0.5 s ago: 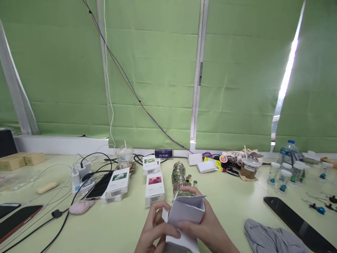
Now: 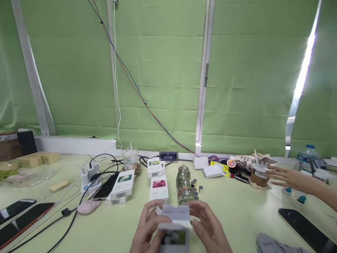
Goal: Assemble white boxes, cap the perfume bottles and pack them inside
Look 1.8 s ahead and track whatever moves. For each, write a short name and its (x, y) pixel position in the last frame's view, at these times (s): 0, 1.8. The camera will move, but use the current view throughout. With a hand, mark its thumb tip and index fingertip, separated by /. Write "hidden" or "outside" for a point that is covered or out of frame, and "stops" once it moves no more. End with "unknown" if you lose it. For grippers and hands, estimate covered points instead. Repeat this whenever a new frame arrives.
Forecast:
white box with green flower picture: (174, 235) (160, 189)
right hand: (195, 220)/(188, 208) (219, 173)/(219, 175)

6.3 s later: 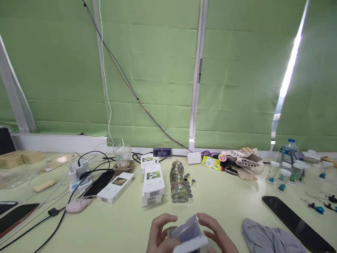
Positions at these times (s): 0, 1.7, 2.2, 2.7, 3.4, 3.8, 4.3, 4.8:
white box with brown picture: (116, 187) (120, 185) (119, 188) (121, 222) (168, 244) (165, 251) outside outside
white cardboard insert: (194, 158) (193, 159) (192, 159) (204, 165) (195, 222) outside outside (176, 243)

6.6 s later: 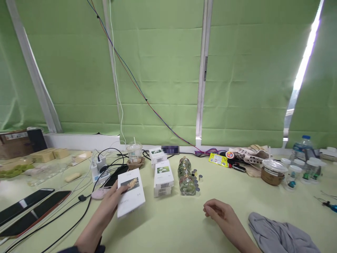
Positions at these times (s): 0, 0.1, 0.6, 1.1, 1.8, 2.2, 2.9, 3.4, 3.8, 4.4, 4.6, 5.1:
white box with brown picture: (130, 192) (134, 186) (143, 178) stops
greenish glass perfume bottle: (187, 187) (187, 187) (187, 187) (191, 184) (190, 184) (190, 184) (196, 197) stops
silver bottle cap: hidden (198, 193) (198, 193) (198, 191) (216, 180) (214, 185) (213, 186) hidden hidden hidden hidden (213, 185)
left hand: (132, 185)/(128, 176) (137, 180)/(134, 175) (140, 173)/(135, 166) (190, 193)/(191, 175) (187, 190)/(190, 183) (189, 191)/(188, 179) (195, 201)/(192, 187) (195, 202)/(193, 185) (196, 204)/(197, 188) stops
right hand: (205, 206)/(204, 212) (205, 206)/(205, 212) (201, 196)/(199, 184) (198, 192)/(199, 196) (215, 171)/(218, 183) (209, 186)/(213, 187) (211, 173)/(211, 178) (199, 187)/(197, 185) (197, 191)/(198, 183) (199, 192)/(196, 184) (198, 190)/(196, 182) (213, 189)/(210, 183)

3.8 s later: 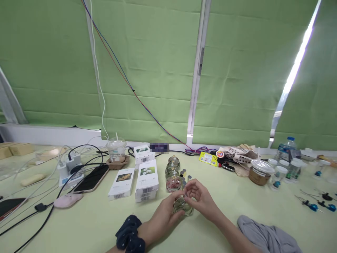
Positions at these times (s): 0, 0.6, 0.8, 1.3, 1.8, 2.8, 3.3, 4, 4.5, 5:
greenish glass perfume bottle: (183, 205) (183, 205) (183, 205) (184, 205) (183, 205) (184, 206) (183, 206) (191, 187) (209, 175) (206, 176)
silver bottle cap: hidden hidden hidden (202, 190) (200, 190) (185, 192) (186, 193) (196, 178) (212, 166) (208, 167)
left hand: (182, 212)/(184, 194) (183, 211)/(186, 196) (183, 212)/(186, 196) (181, 212)/(184, 195) (182, 211)/(184, 195) (182, 212)/(184, 186) (183, 211)/(187, 194) (175, 198)/(177, 181) (170, 196)/(171, 177) (169, 195)/(173, 183)
right hand: (184, 198)/(186, 190) (186, 199)/(183, 191) (185, 198)/(183, 189) (202, 194)/(199, 187) (202, 194)/(197, 185) (185, 196)/(186, 177) (184, 200)/(184, 182) (194, 190)/(195, 185) (210, 176)/(211, 172) (207, 173)/(210, 165)

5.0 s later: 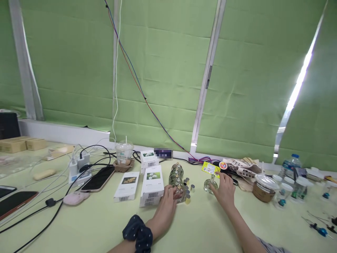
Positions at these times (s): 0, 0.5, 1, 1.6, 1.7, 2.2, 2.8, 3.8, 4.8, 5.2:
pink glass perfume bottle: (177, 193) (179, 193) (179, 193) (179, 193) (179, 193) (179, 192) (186, 205) stops
gold bottle cap: (187, 200) (188, 202) (193, 201) (198, 200) (198, 202) (198, 202) (198, 202) hidden (198, 202) (198, 193)
left hand: (174, 201)/(178, 189) (175, 200)/(179, 191) (176, 199)/(178, 189) (175, 199)/(177, 186) (175, 199)/(177, 186) (175, 199)/(175, 185) (181, 211)/(185, 187) (182, 212)/(190, 192) (181, 211)/(188, 194) (180, 213)/(188, 195)
right hand: (211, 183)/(214, 175) (188, 200)/(191, 202) unknown

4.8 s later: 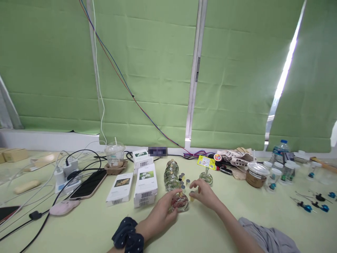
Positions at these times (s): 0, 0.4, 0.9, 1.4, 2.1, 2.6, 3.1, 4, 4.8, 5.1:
pink glass perfume bottle: (180, 202) (180, 202) (179, 203) (179, 204) (181, 202) (209, 185) (216, 185) (217, 181) stops
clear green glass perfume bottle: (172, 183) (172, 183) (172, 183) (172, 183) (172, 183) (172, 183) (172, 183) (172, 186) (172, 190) (173, 191)
gold bottle cap: (192, 197) (192, 188) (185, 184) (181, 191) (182, 192) (210, 176) (218, 176) hidden (219, 173) (219, 173)
silver bottle cap: hidden hidden hidden hidden hidden (182, 189) (182, 189) (182, 189) (183, 192) (195, 181)
left hand: (176, 209)/(182, 191) (174, 210)/(181, 192) (176, 209)/(179, 186) (176, 209)/(182, 186) (178, 209)/(177, 184) (169, 202)/(166, 180) (170, 202)/(167, 180) (170, 195)/(170, 179) (169, 198)/(170, 184) (170, 200)/(170, 184)
right hand: (190, 193)/(190, 190) (191, 190)/(195, 188) (186, 187)/(189, 177) (180, 196)/(182, 182) (183, 206)/(182, 199) (210, 187)/(212, 185) (217, 187)/(219, 183) (209, 177)/(207, 166) (182, 187)/(186, 191) (194, 173)/(197, 183)

